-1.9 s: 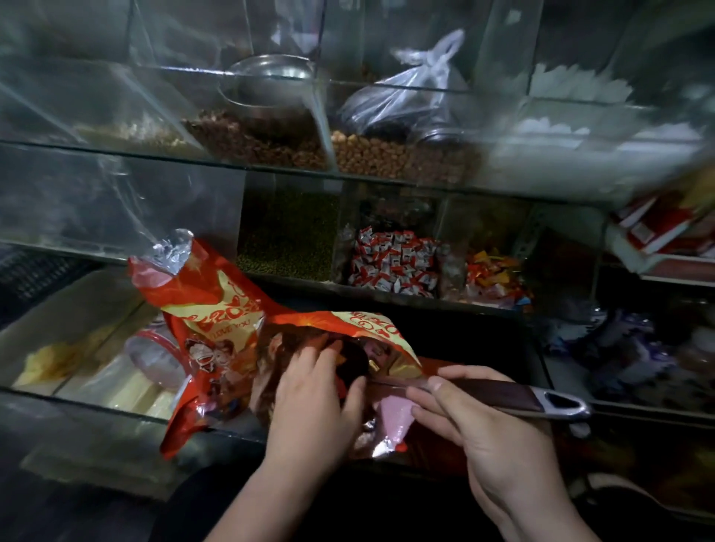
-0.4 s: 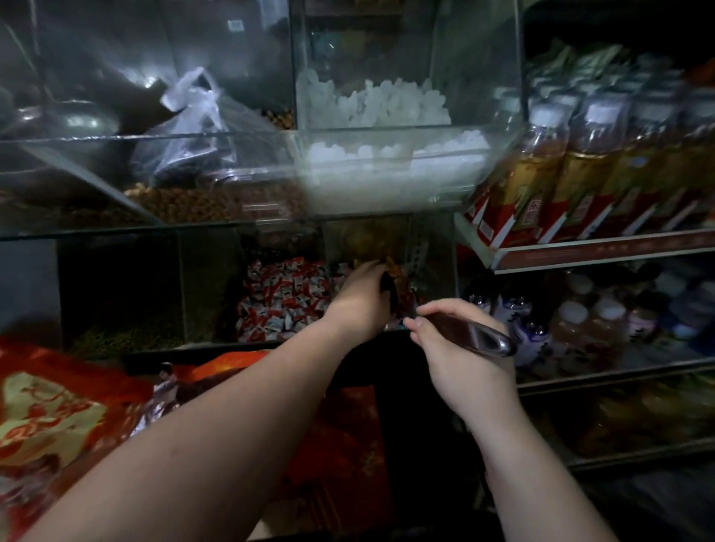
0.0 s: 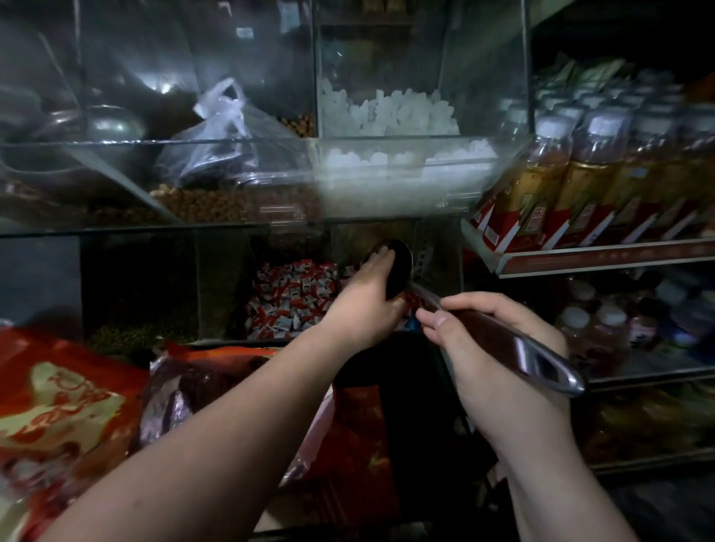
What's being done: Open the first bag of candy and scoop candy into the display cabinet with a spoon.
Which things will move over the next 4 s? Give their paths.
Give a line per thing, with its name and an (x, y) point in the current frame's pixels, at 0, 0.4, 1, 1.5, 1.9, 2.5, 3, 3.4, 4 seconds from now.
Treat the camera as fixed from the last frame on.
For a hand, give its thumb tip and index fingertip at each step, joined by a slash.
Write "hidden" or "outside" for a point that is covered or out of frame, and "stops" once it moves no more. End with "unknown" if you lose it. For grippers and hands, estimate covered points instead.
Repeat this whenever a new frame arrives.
metal ladle with dark handle: (464, 318) (382, 384) (215, 517) (255, 460) (265, 413) (306, 427) (331, 442) (315, 460) (402, 388)
open red foil candy bag: (229, 397) (229, 397) (146, 487) (182, 457) (191, 464) (161, 479) stops
left hand: (400, 295)/(389, 244) (290, 396)/(244, 312) (118, 460)/(130, 423) (176, 471)/(135, 404) (208, 478)/(132, 414) (187, 475)/(147, 426) (240, 442)/(232, 439) (207, 447)/(208, 414) (281, 331)/(286, 303)

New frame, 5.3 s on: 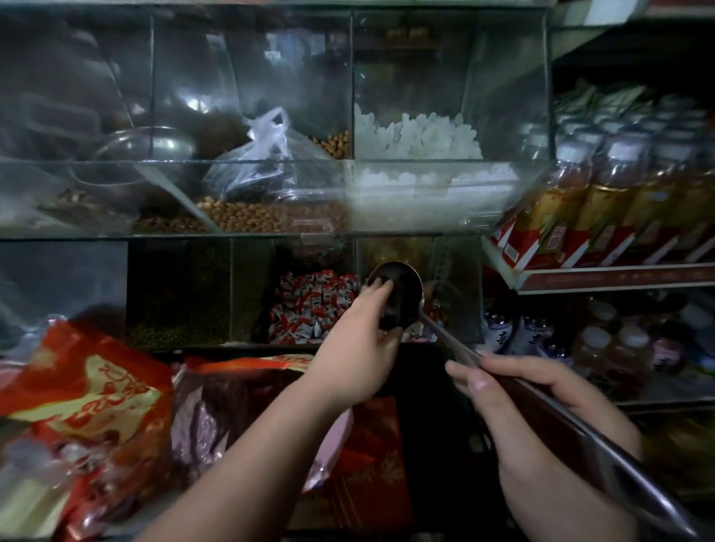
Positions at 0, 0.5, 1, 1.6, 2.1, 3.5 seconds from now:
metal ladle with dark handle: hidden hidden (248, 469) (276, 415) (311, 416) (379, 443)
open red foil candy bag: (246, 408) (246, 408) (228, 454) (250, 426) (263, 427) (251, 452)
left hand: (396, 325)/(390, 273) (243, 432)/(209, 359) (180, 486)/(159, 443) (218, 468)/(180, 400) (231, 459)/(191, 399) (259, 438)/(245, 385)

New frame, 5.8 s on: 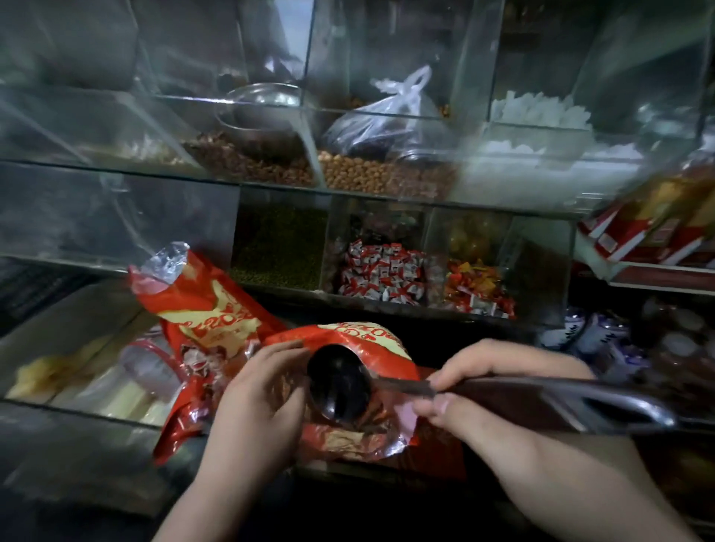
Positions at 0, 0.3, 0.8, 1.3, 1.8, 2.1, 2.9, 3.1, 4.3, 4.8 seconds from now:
metal ladle with dark handle: (458, 393) (390, 405) (404, 364) (403, 379) (436, 381) (470, 386) (560, 368) (623, 324) (591, 304) (504, 345)
open red foil candy bag: (341, 391) (334, 388) (350, 386) (341, 376) (350, 376) stops
left hand: (305, 386)/(315, 351) (296, 396)/(285, 361) (321, 404)/(307, 345) (304, 384)/(284, 331) (329, 385)/(318, 355) (367, 367)/(332, 342) (394, 337)/(390, 322) (445, 280)/(444, 273) (500, 262)/(495, 233) (379, 310)/(362, 273)
right hand: (411, 454)/(452, 513) (380, 407)/(369, 403) (394, 374)/(378, 370) (397, 357)/(389, 362) (437, 357)/(435, 362) (467, 359)/(464, 365) (545, 387)/(545, 364) (626, 333)/(636, 317) (571, 287)/(567, 287) unknown

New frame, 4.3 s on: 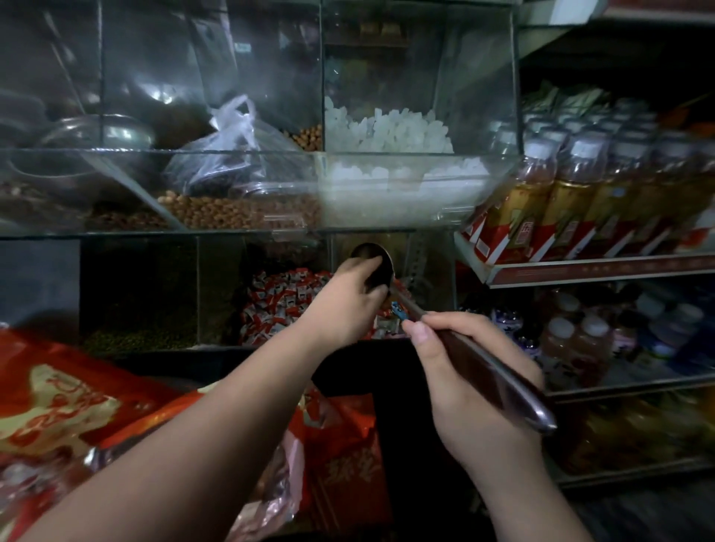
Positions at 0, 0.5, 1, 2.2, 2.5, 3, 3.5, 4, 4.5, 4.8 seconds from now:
metal ladle with dark handle: (441, 335) (356, 401) (250, 483) (277, 423) (290, 424) (321, 423) (350, 438) (478, 355) (405, 314) (407, 324)
open red foil candy bag: (223, 458) (223, 458) (204, 477) (230, 455) (224, 452) (202, 470) stops
left hand: (381, 287)/(375, 255) (229, 379)/(212, 334) (155, 481)/(136, 419) (170, 432)/(151, 379) (171, 434)/(156, 376) (132, 453)/(140, 419) (238, 441)/(234, 428) (339, 314)/(327, 279) (354, 340)/(335, 319) (353, 346)/(336, 318)

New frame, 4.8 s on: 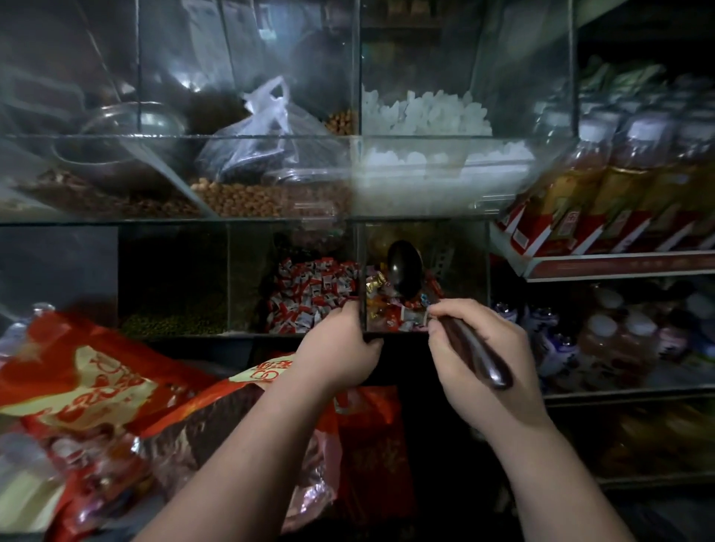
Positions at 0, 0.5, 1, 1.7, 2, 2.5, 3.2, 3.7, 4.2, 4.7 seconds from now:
metal ladle with dark handle: (441, 317) (497, 396) (266, 522) (301, 420) (323, 421) (346, 385) (354, 386) (339, 398) (368, 427) (396, 444)
open red foil candy bag: (229, 441) (229, 441) (252, 461) (291, 429) (290, 429) (305, 437) (309, 436) (281, 438) (263, 472) (235, 486)
left hand: (381, 337)/(363, 308) (342, 362)/(334, 307) (187, 452)/(175, 408) (211, 393)/(222, 383) (214, 390)/(221, 391) (237, 405)/(237, 416) (244, 399)/(251, 384) (212, 393)/(221, 391) (187, 411)/(177, 386) (279, 429)/(257, 392)
right hand: (436, 324)/(427, 314) (509, 372)/(487, 384) outside/(174, 510) (287, 428)/(276, 426) (310, 427)/(295, 426) (325, 370)/(333, 396) (336, 364)/(346, 410) (333, 374)/(336, 387) (354, 434)/(367, 410) (384, 442)/(389, 427)

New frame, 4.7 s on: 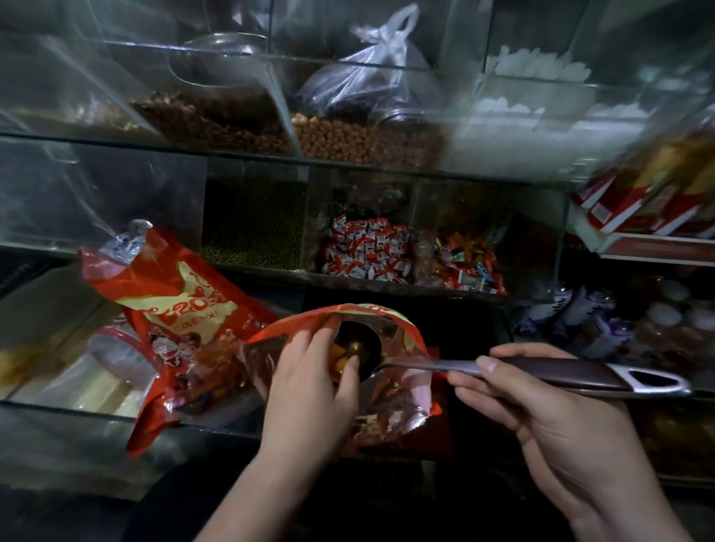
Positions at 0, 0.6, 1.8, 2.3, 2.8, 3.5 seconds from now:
metal ladle with dark handle: (492, 370) (578, 349) (559, 292) (528, 340) (477, 423) (425, 411)
open red foil candy bag: (346, 374) (346, 374) (346, 374) (346, 374) (319, 414) (400, 401)
left hand: (357, 356)/(335, 322) (360, 325)/(360, 300) (462, 263)/(463, 243) (361, 349)/(364, 322) (291, 331)/(291, 333) (351, 309)/(364, 315)
right hand: (479, 367)/(485, 355) (540, 375)/(572, 337) (544, 290)/(544, 282) unknown

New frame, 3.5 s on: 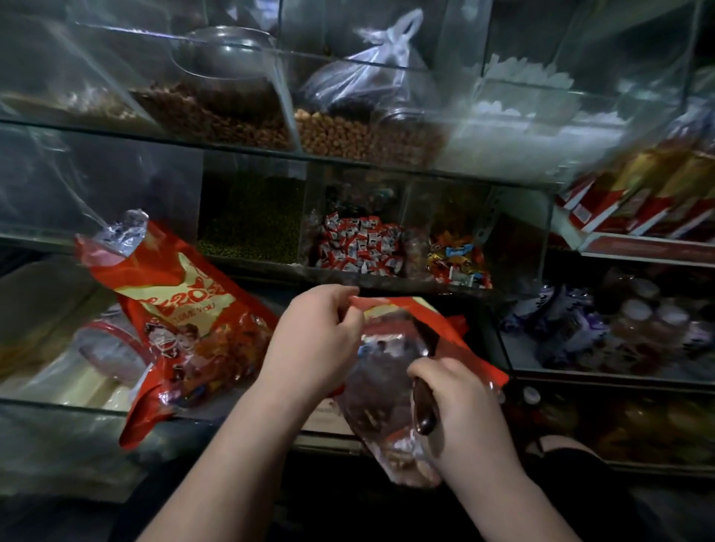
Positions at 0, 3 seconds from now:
metal ladle with dark handle: (422, 397) (381, 402)
open red foil candy bag: (402, 386) (334, 448)
left hand: (353, 299)/(364, 305) (239, 393)/(256, 394)
right hand: (409, 406)/(402, 390) (375, 433)/(353, 428)

